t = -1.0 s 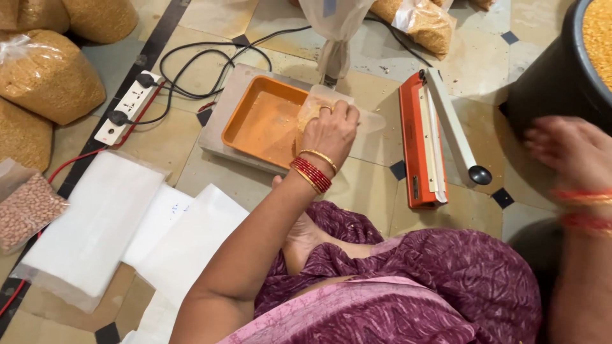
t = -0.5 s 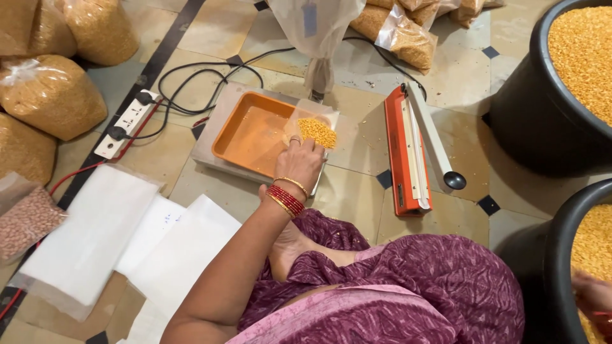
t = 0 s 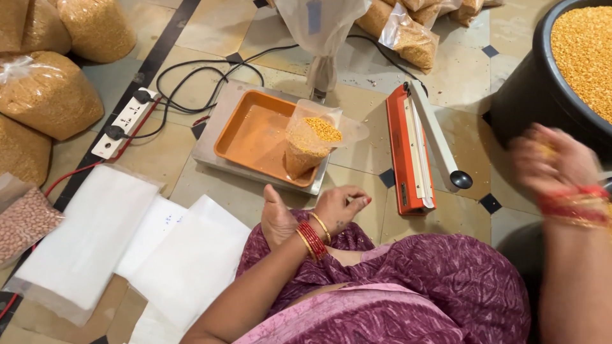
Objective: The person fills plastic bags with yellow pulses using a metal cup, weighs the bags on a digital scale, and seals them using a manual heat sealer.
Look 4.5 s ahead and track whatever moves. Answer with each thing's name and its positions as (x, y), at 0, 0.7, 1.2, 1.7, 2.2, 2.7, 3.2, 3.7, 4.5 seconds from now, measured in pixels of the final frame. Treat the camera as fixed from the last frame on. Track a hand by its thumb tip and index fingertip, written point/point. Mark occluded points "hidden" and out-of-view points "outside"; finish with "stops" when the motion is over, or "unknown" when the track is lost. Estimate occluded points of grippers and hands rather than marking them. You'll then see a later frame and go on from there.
clear plastic bag of yellow pulses: (311, 145) (311, 145) (311, 145) (311, 145) (311, 145) (332, 115) (328, 110) (391, 119) (395, 164)
left hand: (366, 199)/(364, 198) (358, 202)/(359, 200) (373, 206)/(372, 205) (375, 207)/(375, 206) (374, 206)/(376, 205) (352, 123)/(347, 110) (344, 127)/(335, 121) (411, 87)/(388, 89) (381, 146)/(382, 126)
right hand: (532, 136)/(532, 146) (451, 121)/(443, 120) (556, 288)/(555, 282) unknown

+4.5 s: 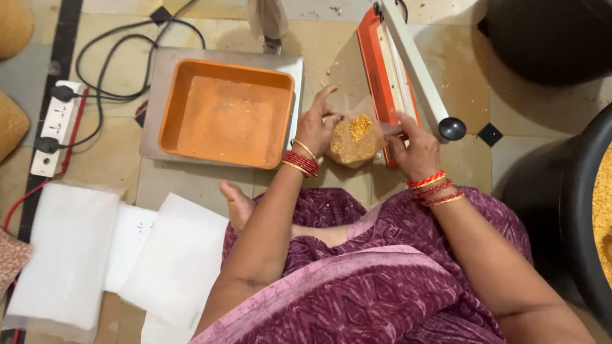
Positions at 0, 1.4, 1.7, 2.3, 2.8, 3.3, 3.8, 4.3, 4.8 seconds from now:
clear plastic bag of yellow pulses: (355, 140) (353, 122) (367, 119) (366, 108) (362, 104) stops
grey lever arm of orange heat sealer: (417, 62) (417, 62) (417, 62) (417, 62) (399, 77) (397, 75) (397, 75) (409, 65) (418, 67)
left hand: (338, 116)/(336, 90) (375, 161)/(371, 162) (359, 170)/(347, 163) (359, 159)/(359, 141) (359, 161)/(360, 134) (356, 159)/(358, 136) (385, 169)/(381, 151) (361, 140)/(345, 123) (361, 140)/(345, 124)
right hand: (390, 137)/(393, 115) (380, 115)/(392, 113) (403, 101)/(399, 105) (432, 96)/(437, 96) (422, 110)/(431, 105) (418, 106)/(425, 108) (419, 102)/(425, 107) (436, 91)/(433, 96) (392, 117)/(403, 104)

